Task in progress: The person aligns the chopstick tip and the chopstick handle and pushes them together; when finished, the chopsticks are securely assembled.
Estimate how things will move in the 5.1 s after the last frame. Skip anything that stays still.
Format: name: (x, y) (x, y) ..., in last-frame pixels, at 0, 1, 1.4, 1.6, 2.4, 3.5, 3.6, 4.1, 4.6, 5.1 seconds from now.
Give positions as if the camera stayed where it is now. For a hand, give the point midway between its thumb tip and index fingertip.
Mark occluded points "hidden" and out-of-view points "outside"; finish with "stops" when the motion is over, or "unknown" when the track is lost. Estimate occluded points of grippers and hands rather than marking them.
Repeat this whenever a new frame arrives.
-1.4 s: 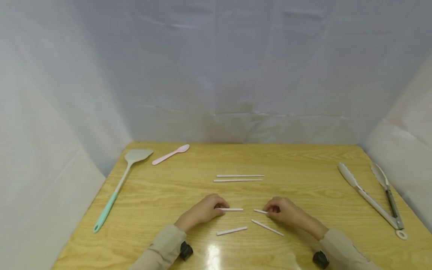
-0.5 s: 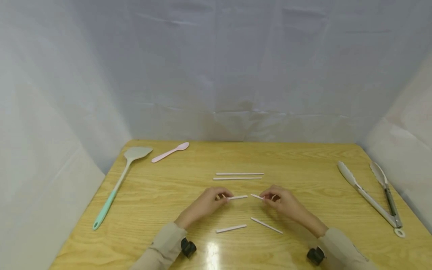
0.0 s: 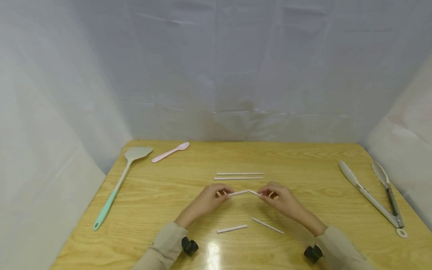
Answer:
pale pink chopstick handle: (234, 194) (233, 189) (233, 187) (233, 188) (233, 189) (232, 190) (232, 190) (232, 190) (232, 189) (230, 185)
pale pink chopstick tip: (261, 196) (261, 189) (262, 188) (262, 188) (261, 189) (260, 191) (260, 190) (259, 190) (260, 189) (258, 185)
left hand: (227, 193) (225, 188) (226, 186) (227, 187) (230, 187) (230, 189) (230, 189) (230, 188) (231, 188) (226, 184)
right hand: (251, 194) (253, 188) (254, 187) (253, 187) (253, 189) (250, 191) (250, 191) (248, 191) (250, 189) (251, 185)

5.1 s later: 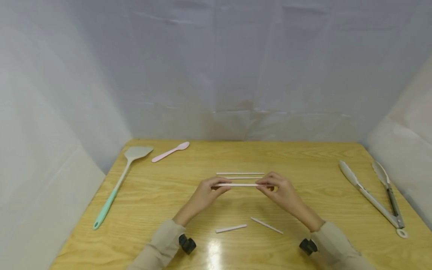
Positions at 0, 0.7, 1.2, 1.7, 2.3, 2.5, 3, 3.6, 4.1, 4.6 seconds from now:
left hand: (225, 183) (218, 182) (218, 184) (217, 186) (218, 187) (217, 188) (217, 188) (216, 188) (217, 189) (218, 196)

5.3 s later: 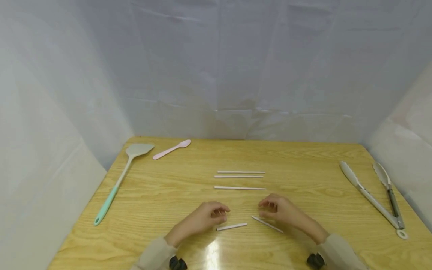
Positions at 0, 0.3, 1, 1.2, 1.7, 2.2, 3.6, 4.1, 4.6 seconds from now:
pale pink chopstick handle: (232, 227) (232, 227) (232, 227) (232, 227) (233, 225) (232, 211) (233, 206) (233, 205) (232, 203)
pale pink chopstick tip: (267, 224) (267, 224) (266, 224) (266, 224) (265, 221) (263, 210) (261, 202) stops
left hand: (223, 212) (225, 217) (226, 224) (225, 225) (226, 222) (225, 209) (224, 205) (225, 203) (227, 201)
right hand: (252, 208) (253, 215) (254, 220) (254, 220) (255, 218) (252, 207) (252, 202) stops

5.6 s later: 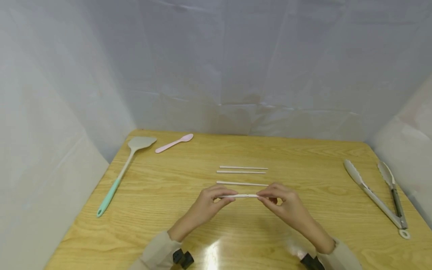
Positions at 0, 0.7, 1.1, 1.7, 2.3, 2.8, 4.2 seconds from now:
pale pink chopstick handle: (234, 196) (233, 196) (233, 195) (230, 188) stops
pale pink chopstick tip: (263, 196) (262, 197) (261, 195) (261, 190) (263, 188) (261, 188) (256, 190)
left hand: (230, 195) (230, 194) (230, 193) (224, 186) (219, 185) (219, 186) (216, 189)
right hand: (252, 196) (249, 196) (249, 194) (254, 188) (260, 187) (260, 187) (254, 189)

